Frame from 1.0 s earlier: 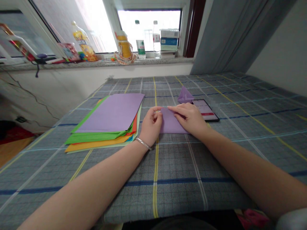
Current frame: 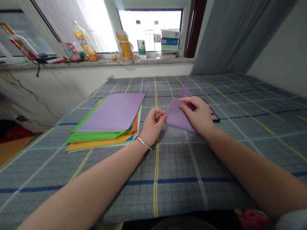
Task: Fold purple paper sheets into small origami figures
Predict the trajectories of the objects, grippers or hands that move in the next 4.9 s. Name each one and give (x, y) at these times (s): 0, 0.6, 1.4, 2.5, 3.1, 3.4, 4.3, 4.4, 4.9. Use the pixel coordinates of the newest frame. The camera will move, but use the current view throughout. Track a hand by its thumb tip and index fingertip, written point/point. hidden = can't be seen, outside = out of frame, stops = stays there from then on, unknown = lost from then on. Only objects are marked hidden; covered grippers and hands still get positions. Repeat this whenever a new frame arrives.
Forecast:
folded purple paper sheet: (178, 117) (181, 112) (174, 121) (172, 120) (172, 121) (173, 127) stops
left hand: (168, 116)/(163, 115) (168, 117)/(164, 116) (166, 114)/(171, 114) (154, 109)/(158, 107) (155, 112)/(157, 108) (158, 119)/(159, 117) (164, 124)/(169, 124) (164, 124)/(169, 124) (172, 126)/(169, 125)
right hand: (181, 105)/(178, 101) (186, 101)/(183, 100) (173, 112)/(167, 112) (179, 112)/(180, 106) (180, 112)/(180, 108) (179, 118)/(179, 115) (177, 121)/(170, 122) (174, 123)/(170, 122) (170, 131)/(170, 122)

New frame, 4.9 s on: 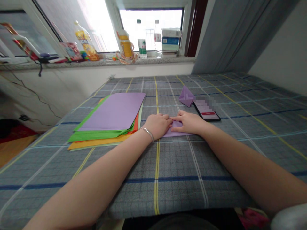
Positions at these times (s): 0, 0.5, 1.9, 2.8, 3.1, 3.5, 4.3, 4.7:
folded purple paper sheet: (174, 127) (175, 128) (174, 128) (175, 127) (176, 127) (175, 126) (174, 121) (173, 120)
left hand: (172, 125)/(170, 124) (172, 128)/(172, 122) (159, 140)/(162, 120) (167, 132)/(162, 120) (170, 136)/(175, 128) (172, 141)/(173, 134) (172, 133)/(169, 131) (173, 127)/(170, 126)
right hand: (171, 130)/(171, 121) (172, 136)/(170, 119) (186, 138)/(184, 115) (182, 131)/(185, 119) (179, 132)/(178, 125) (179, 133)/(177, 132) (178, 130)/(180, 130) (178, 128)/(177, 127)

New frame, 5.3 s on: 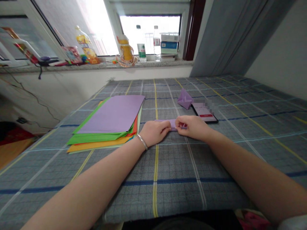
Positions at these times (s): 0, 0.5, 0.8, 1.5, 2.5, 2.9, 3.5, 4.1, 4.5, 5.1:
folded purple paper sheet: (173, 124) (173, 122) (173, 121) (170, 117) (170, 123) stops
left hand: (170, 129)/(167, 129) (166, 124)/(167, 127) (165, 122)/(164, 124) (159, 117)/(160, 120) (171, 127)/(167, 127) (168, 125)/(164, 127) (165, 124)/(160, 124) (165, 126)/(157, 124) (170, 128)/(162, 126) (167, 127)/(159, 126)
right hand: (178, 129)/(178, 129) (180, 126)/(180, 127) (182, 125)/(183, 125) (190, 117)/(192, 118) (172, 130)/(169, 125) (177, 127)/(170, 122) (182, 122)/(174, 118) (183, 122)/(175, 118) (174, 126)/(171, 126) (177, 124)/(176, 125)

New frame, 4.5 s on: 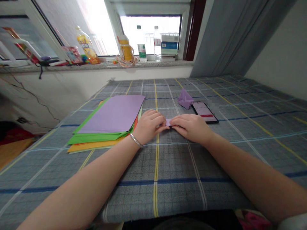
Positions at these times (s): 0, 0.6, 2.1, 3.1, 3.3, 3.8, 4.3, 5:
folded purple paper sheet: (169, 122) (169, 121) (175, 115) (175, 129) (175, 129) (176, 128) (174, 126) (172, 123)
left hand: (171, 128)/(162, 126) (168, 127)/(160, 126) (160, 125)/(159, 123) (167, 140)/(165, 131) (166, 141)/(164, 132) (165, 132)/(164, 129) (162, 125)/(158, 124) (163, 125)/(161, 124)
right hand: (175, 126)/(171, 126) (178, 124)/(177, 125) (184, 120)/(183, 116) (192, 122)/(189, 124) (192, 122)/(190, 123) (190, 123)/(193, 124) (186, 126)/(191, 122) (181, 137)/(170, 133)

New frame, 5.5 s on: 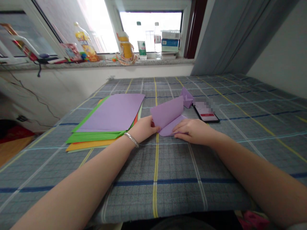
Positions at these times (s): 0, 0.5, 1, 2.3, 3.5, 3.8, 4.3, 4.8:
left hand: (160, 128)/(158, 125) (161, 132)/(161, 128) (163, 132)/(161, 130) (163, 125)/(163, 111) (168, 130)/(174, 125) (169, 129)/(174, 125) (167, 129)/(171, 122) (164, 126)/(168, 122)
right hand: (175, 136)/(173, 137) (175, 126)/(178, 131) (174, 124)/(179, 127) (177, 124)/(181, 127) (177, 125)/(182, 128) (177, 125)/(179, 124) (174, 127)/(176, 126) (173, 128)/(177, 127)

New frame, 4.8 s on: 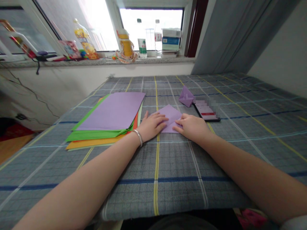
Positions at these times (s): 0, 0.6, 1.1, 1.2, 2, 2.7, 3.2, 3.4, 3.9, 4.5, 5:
left hand: (165, 124)/(168, 120) (169, 131)/(170, 120) (165, 132)/(169, 120) (165, 132)/(169, 120) (161, 133)/(165, 120) (161, 134)/(172, 124) (168, 131)/(174, 121) (170, 135)/(174, 127) (170, 131)/(173, 130) (173, 129)/(171, 130) (172, 125)/(170, 127)
right hand: (173, 127)/(177, 126) (173, 133)/(177, 123) (178, 134)/(177, 115) (179, 134)/(178, 113) (192, 135)/(193, 117) (186, 136)/(181, 123) (184, 129)/(177, 110) (182, 131)/(177, 125) (181, 130)/(179, 129) (176, 127)/(177, 128) (175, 125)/(176, 128)

